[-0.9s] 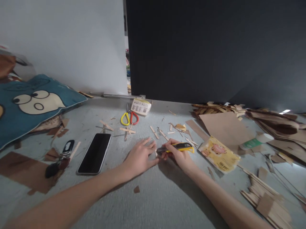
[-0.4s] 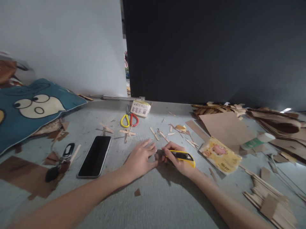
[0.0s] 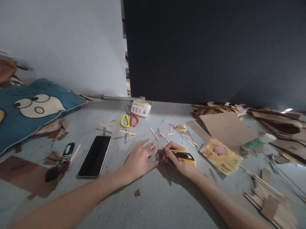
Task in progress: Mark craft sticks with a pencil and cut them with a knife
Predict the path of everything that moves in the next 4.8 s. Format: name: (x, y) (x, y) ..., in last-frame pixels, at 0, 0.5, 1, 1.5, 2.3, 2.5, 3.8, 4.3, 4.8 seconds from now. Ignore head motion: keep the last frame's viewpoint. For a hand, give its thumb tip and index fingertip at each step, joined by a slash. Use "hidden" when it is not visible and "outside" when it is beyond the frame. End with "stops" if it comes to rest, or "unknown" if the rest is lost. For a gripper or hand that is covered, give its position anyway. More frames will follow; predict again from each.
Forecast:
yellow and black utility knife: (179, 156) (180, 152) (180, 155) (180, 150) (167, 161) (165, 162) (162, 161) (167, 158) (165, 159)
short wooden craft stick: (156, 155) (157, 155) (157, 155) (157, 156) (155, 150) hidden hidden (155, 150) (154, 145)
left hand: (158, 162)/(159, 150) (159, 162)/(159, 150) (160, 163)/(159, 150) (159, 163)/(159, 152) (156, 160)/(157, 142) (157, 160)/(160, 142) (160, 162)/(162, 143) (157, 157)/(159, 140) (156, 158)/(165, 146)
right hand: (164, 149)/(165, 154) (164, 147)/(166, 154) (165, 147)/(166, 154) (165, 146)/(166, 153) (162, 151)/(157, 150) (159, 153)/(158, 154) (163, 152)/(159, 154) (163, 148)/(160, 150) (157, 153)/(160, 155)

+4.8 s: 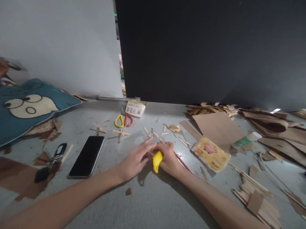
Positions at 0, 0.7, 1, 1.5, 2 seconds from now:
yellow and black utility knife: (157, 158) (175, 166) (167, 165) stops
short wooden craft stick: (146, 145) (144, 138) (145, 139) (147, 140) (148, 141)
left hand: (149, 158)/(157, 146) (149, 146)/(145, 148) (149, 146)/(147, 152) (150, 148)/(148, 155) (149, 148)/(148, 155)
right hand: (149, 153)/(152, 155) (166, 154)/(158, 147) (156, 154)/(151, 148) stops

